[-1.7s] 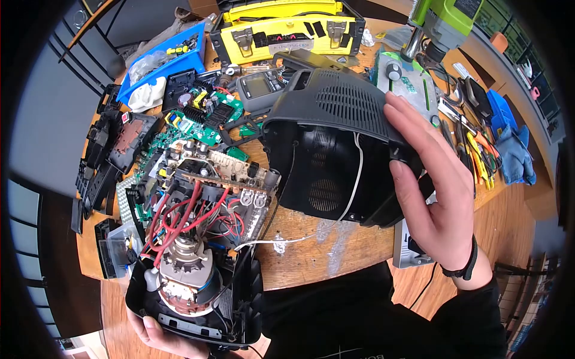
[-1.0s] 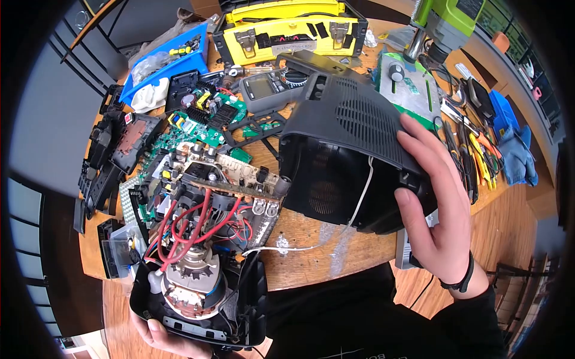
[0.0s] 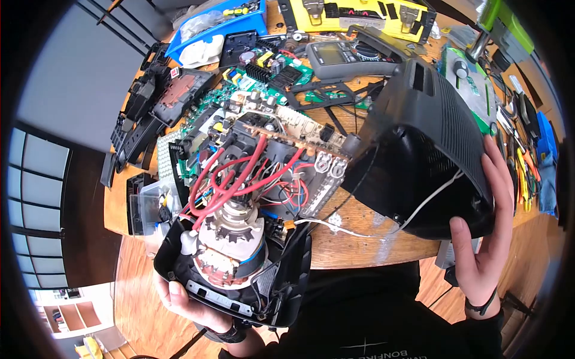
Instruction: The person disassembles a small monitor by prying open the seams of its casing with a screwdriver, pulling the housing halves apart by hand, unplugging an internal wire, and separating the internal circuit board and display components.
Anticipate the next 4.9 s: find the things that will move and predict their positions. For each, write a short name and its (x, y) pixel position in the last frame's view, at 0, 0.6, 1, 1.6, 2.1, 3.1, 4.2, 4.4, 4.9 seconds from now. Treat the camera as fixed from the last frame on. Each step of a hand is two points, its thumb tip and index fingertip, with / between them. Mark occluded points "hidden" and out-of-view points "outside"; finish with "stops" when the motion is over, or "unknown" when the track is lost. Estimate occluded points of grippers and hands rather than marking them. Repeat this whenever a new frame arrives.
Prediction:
open CRT monitor assembly with circuit board: (244, 215) (251, 213) (254, 207) (255, 210) (254, 211) (273, 219) (246, 212) (247, 210) (231, 212)
left hand: (164, 287)/(166, 243) (171, 286)/(176, 249) (177, 270)/(181, 239) (173, 268)/(178, 241) (165, 272)/(169, 246) (148, 300)/(151, 277) (158, 292)/(165, 273) (159, 290)/(166, 271) (199, 265)/(207, 247)
right hand: (465, 218)/(484, 156) (404, 304)/(405, 289) (347, 252)/(337, 221) (337, 250)/(335, 239) (338, 246)/(348, 242) (343, 301)/(330, 295) (335, 258)/(340, 245) (335, 254)/(341, 246) (346, 261)/(346, 237)

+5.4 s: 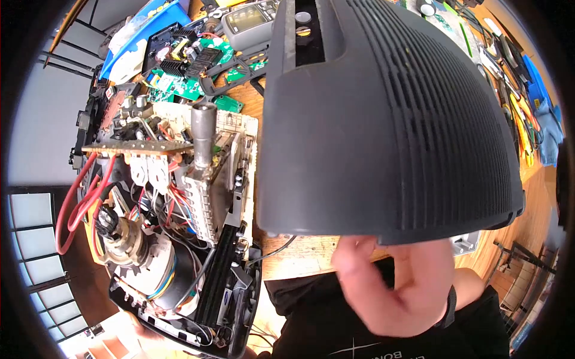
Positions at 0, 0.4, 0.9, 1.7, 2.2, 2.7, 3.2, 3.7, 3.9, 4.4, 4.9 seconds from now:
open CRT monitor assembly with circuit board: (175, 233) (160, 230) (186, 228) (180, 226) (170, 235) (175, 229) (183, 226) (185, 219) stops
black vented monitor rear casing: (382, 130) (372, 151) (390, 160) (386, 133) (379, 126) (391, 132) (402, 155) (418, 198) (420, 201) (413, 216) (414, 218)
left hand: (155, 301)/(163, 281) (153, 298)/(162, 280) (134, 305)/(141, 285) (125, 312)/(120, 275) (127, 307)/(120, 276) (128, 304)/(122, 275) (131, 306)/(127, 277) (131, 304)/(130, 274) (127, 305)/(128, 274) stops
right hand: (331, 271)/(334, 248) (375, 251)/(377, 229) (417, 276)/(423, 260) (317, 194)/(296, 155) (361, 209)/(334, 158) (389, 187)/(368, 146) (380, 154)/(357, 115) (382, 119)/(358, 84) (395, 106)/(370, 70) (436, 85)/(416, 47) (444, 82)/(428, 48)

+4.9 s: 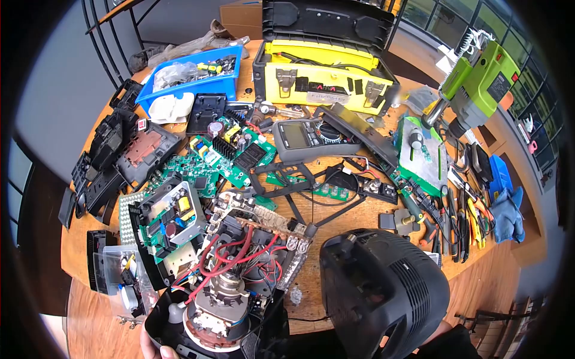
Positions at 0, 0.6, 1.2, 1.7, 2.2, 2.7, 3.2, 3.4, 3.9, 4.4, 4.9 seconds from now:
open CRT monitor assembly with circuit board: (232, 280) (228, 288) (231, 286) (220, 283) (224, 285) (229, 286) (223, 287) (224, 289) (249, 300) (248, 294) (239, 289)
black vented monitor rear casing: (384, 292) (380, 232) (392, 220) stops
left hand: (160, 342)/(157, 312) (160, 343)/(149, 313) (155, 350)/(150, 314) (111, 358)/(114, 334) (120, 344)/(125, 321) (141, 333)/(144, 311) (147, 350)/(146, 324) (153, 353)/(149, 325) outside/(176, 332) outside/(180, 327) outside/(163, 339)
right hand: (413, 214)/(408, 194) (370, 274)/(365, 259) (362, 326)/(355, 310) (301, 328)/(292, 312) (298, 329)/(293, 321) (293, 321)/(290, 312) (292, 325)/(298, 295) (289, 317)/(299, 289) (308, 299)/(319, 281) (313, 294)/(321, 264) (310, 296)/(312, 277)

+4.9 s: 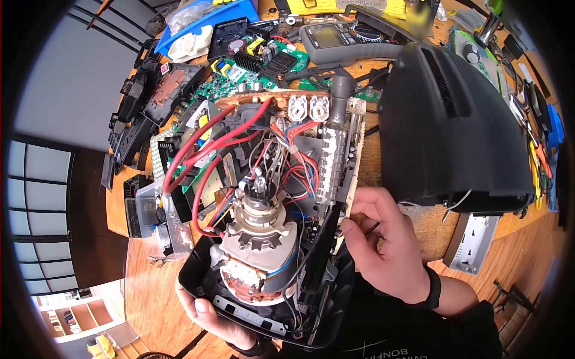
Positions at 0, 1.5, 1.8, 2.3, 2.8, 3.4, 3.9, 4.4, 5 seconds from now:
open CRT monitor assembly with circuit board: (270, 215) (272, 221) (278, 220) (272, 225) (264, 231) (265, 228) (266, 231) (266, 232) (274, 237)
left hand: (184, 300)/(183, 277) (198, 304)/(183, 258) (197, 306)/(188, 260) (196, 304)/(193, 258) (198, 306)/(192, 261) (195, 303)/(189, 259) (196, 303)/(193, 261) (198, 302)/(195, 259) (209, 314)/(199, 270)
right hand: (347, 224)/(350, 199) (349, 234)/(367, 166) (345, 194)/(334, 159) (345, 189)/(326, 152) (344, 201)/(326, 166) (342, 192)/(325, 175) (348, 197)/(331, 158) (354, 211)/(344, 147) (383, 224)/(390, 160)

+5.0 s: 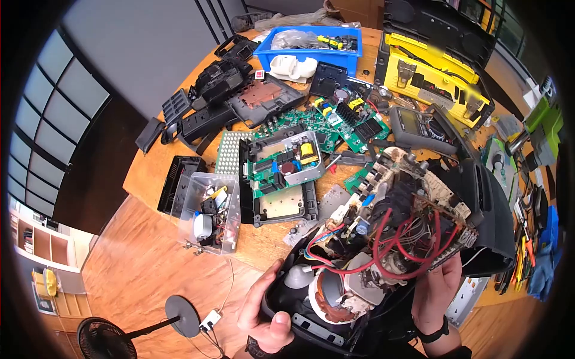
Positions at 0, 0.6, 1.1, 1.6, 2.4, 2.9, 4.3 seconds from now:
left hand: (280, 311)/(268, 270) (277, 294)/(269, 253) (284, 285)/(284, 250) (275, 275)/(296, 248) (293, 268)/(301, 250) (289, 268)/(311, 251) (279, 264)/(296, 248)
right hand: (433, 259)/(440, 226) (433, 254)/(437, 222) (431, 256)/(434, 223) (436, 251)/(436, 224) (434, 251)/(438, 224) (433, 250)/(437, 221) (434, 240)/(435, 213)

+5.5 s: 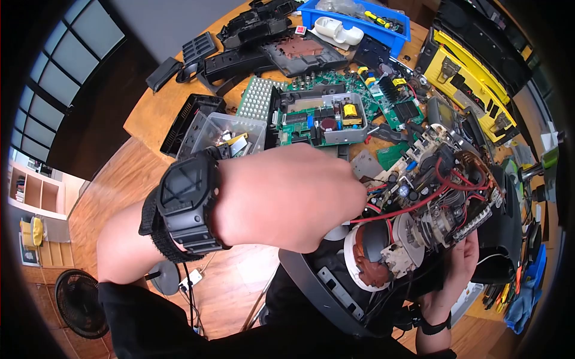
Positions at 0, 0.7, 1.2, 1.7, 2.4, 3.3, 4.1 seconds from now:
open CRT monitor assembly with circuit board: (404, 229) (406, 230) (404, 232) (407, 229) (412, 227) (424, 227) (425, 226)
left hand: (316, 212)/(331, 209) (322, 218)/(325, 213) (317, 225)/(334, 215) (328, 220)/(344, 214) (397, 245)/(418, 204) (416, 252)/(426, 205) (425, 231)/(432, 203)

